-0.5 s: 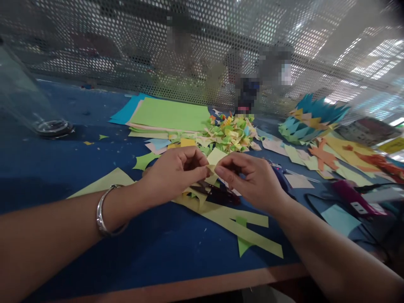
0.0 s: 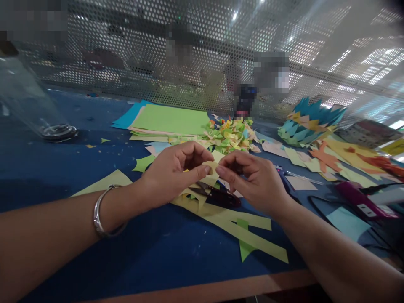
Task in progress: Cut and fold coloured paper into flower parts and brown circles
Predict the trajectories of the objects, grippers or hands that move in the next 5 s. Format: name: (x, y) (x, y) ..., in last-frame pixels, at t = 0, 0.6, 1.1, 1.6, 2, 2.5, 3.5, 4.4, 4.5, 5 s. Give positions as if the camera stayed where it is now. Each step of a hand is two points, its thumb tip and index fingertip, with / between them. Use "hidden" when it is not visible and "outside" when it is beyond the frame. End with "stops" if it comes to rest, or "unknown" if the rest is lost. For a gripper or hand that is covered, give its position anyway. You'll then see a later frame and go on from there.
small yellow paper flower piece: (211, 168) (210, 167) (200, 180) (199, 176) (199, 175) (200, 175) (204, 178) (197, 165) (198, 164) (196, 167)
blue hot glue gun: (282, 177) (282, 177) (282, 177) (282, 177) (282, 177) (282, 177) (282, 177) (282, 177) (278, 175) (308, 169)
left hand: (215, 168)/(212, 163) (205, 155)/(204, 153) (191, 166)/(189, 168) (204, 169)/(196, 167) (204, 173)/(199, 163) (199, 177)/(203, 163) (202, 178)/(204, 163) (195, 163)/(193, 148) (195, 163)/(192, 147) (194, 162)/(190, 150)
right hand: (218, 170)/(221, 174) (220, 171)/(224, 178) (210, 184)/(213, 190) (208, 184)/(211, 188) (209, 184)/(212, 186) (210, 182)/(211, 184) (214, 181)/(214, 178) (268, 175)/(275, 176) (278, 181)/(287, 180) (304, 174)/(306, 177)

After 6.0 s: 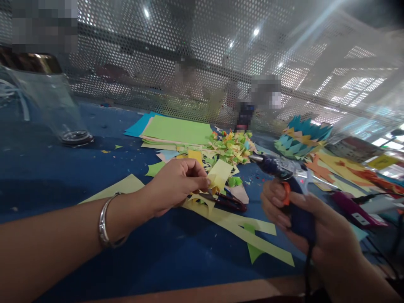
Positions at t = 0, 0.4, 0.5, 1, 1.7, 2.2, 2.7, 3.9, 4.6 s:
small yellow paper flower piece: (215, 184) (212, 185) (212, 185) (213, 188) (214, 190) (216, 187) (216, 179) (205, 167) (187, 170)
blue hot glue gun: (285, 174) (272, 190) (272, 192) (271, 197) (272, 197) (282, 177) (273, 178) (278, 184) (278, 184)
dark red thread snips: (226, 203) (226, 203) (226, 203) (226, 203) (226, 203) (226, 203) (226, 203) (226, 203) (219, 196)
left hand: (215, 181)/(204, 183) (209, 184)/(203, 185) (208, 185)/(203, 185) (207, 185)/(204, 187) (209, 187)/(204, 189) (213, 185)/(211, 183) (211, 177)/(208, 180) (208, 172)/(201, 176) (188, 171)/(178, 179)
right hand: (287, 191)/(280, 205) (260, 205)/(269, 226) (258, 206)/(267, 226) (258, 209)/(271, 231) (259, 209)/(273, 230) (274, 187)/(289, 208) (280, 182)/(291, 194) (220, 182)/(223, 190) (222, 197)/(225, 198)

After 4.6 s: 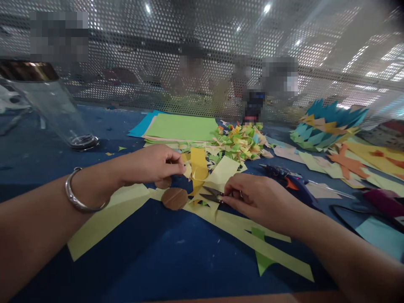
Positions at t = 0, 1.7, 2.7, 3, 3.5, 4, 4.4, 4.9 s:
dark red thread snips: (222, 197) (233, 191) (228, 169) (223, 174) (223, 176) (223, 177) (223, 179) (222, 183)
wide pale yellow paper sheet: (107, 215) (105, 212) (181, 198) (178, 193) (179, 197) (180, 198) (183, 203) (183, 209)
left hand: (187, 172)/(178, 180) (127, 185)/(114, 179) (201, 177)/(201, 186) (198, 174)/(199, 185) (199, 179)/(200, 189) (199, 179)/(202, 190) (201, 181)/(203, 194) (203, 186)/(199, 202)
right hand: (225, 198)/(229, 199) (234, 196)/(232, 199) (229, 174)/(226, 184) (223, 183)/(224, 191) (222, 184)/(224, 194) (223, 185)/(224, 196) (223, 185)/(225, 197) (223, 189)/(227, 202)

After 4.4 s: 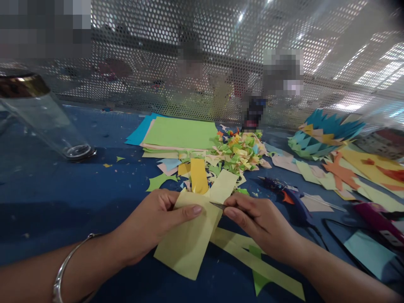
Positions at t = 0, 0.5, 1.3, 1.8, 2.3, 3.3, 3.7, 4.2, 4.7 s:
dark red thread snips: (227, 207) (226, 211) (225, 212) (224, 212) (221, 211) stops
wide pale yellow paper sheet: (188, 236) (189, 242) (195, 249) (197, 252) (199, 256) (194, 256) (191, 254) (200, 249) (197, 256)
left hand: (205, 208)/(206, 217) (207, 213)/(203, 228) (211, 216)/(204, 232) (214, 218)/(201, 239) (214, 221)/(210, 237) (214, 222)/(211, 229) (211, 221)/(210, 227) (207, 210)/(208, 224) (206, 212)/(207, 227)
right hand: (226, 210)/(227, 218) (226, 214)/(229, 224) (224, 213)/(227, 224) (224, 213)/(226, 225) (221, 215)/(227, 226) (218, 212)/(223, 222) stops

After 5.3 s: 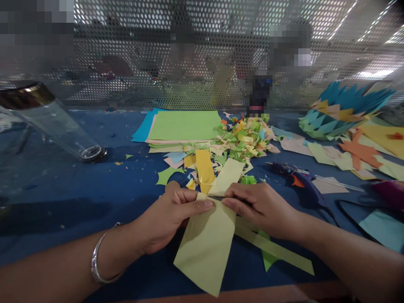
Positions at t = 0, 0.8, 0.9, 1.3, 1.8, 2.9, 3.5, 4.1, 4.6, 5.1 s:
dark red thread snips: (224, 199) (223, 199) (223, 199) (223, 201) (225, 199) (224, 200) (224, 202) (224, 202) (224, 201) (240, 192)
wide pale yellow paper sheet: (207, 242) (206, 244) (206, 244) (206, 246) (208, 242) (214, 246) (213, 249) (213, 250) (207, 254) (138, 219)
left hand: (215, 201)/(213, 218) (217, 205)/(216, 220) (217, 206)/(216, 220) (218, 206)/(217, 221) (213, 204)/(212, 220) (216, 205)/(213, 225) (217, 206)/(212, 227) (218, 208)/(214, 227) (220, 210)/(213, 227) (166, 181)/(167, 173)
right hand: (224, 202)/(231, 209) (223, 204)/(230, 210) (224, 204)/(230, 211) (223, 205)/(229, 210) (225, 204)/(232, 210) (224, 205)/(233, 211) (225, 206)/(231, 212) (224, 207)/(232, 212) (224, 205)/(231, 211) (237, 191)/(242, 204)

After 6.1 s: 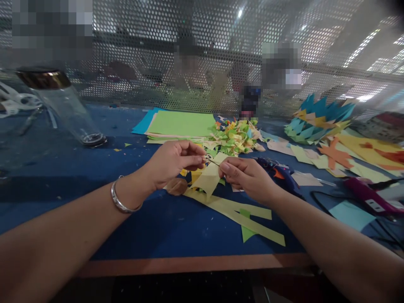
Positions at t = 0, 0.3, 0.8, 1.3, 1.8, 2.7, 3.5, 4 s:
dark red thread snips: (222, 167) (220, 179) (213, 196) (220, 197) stops
thin pale yellow paper sliver: (208, 158) (196, 149) (202, 160) (206, 179) (213, 173) (213, 177) (212, 186) (214, 183)
left hand: (206, 159)/(205, 155) (196, 148)/(196, 147) (198, 161)/(204, 158) (205, 176)/(211, 169) (210, 170)/(206, 176) (215, 186)/(215, 193) (213, 191)/(214, 198) (219, 191)/(216, 194)
right hand: (221, 165)/(224, 179) (212, 184)/(220, 186) (215, 187)/(219, 183) (218, 189)/(210, 188) (227, 180)/(223, 181) (219, 179)/(217, 180) (214, 184)/(218, 183) (215, 183)/(220, 178)

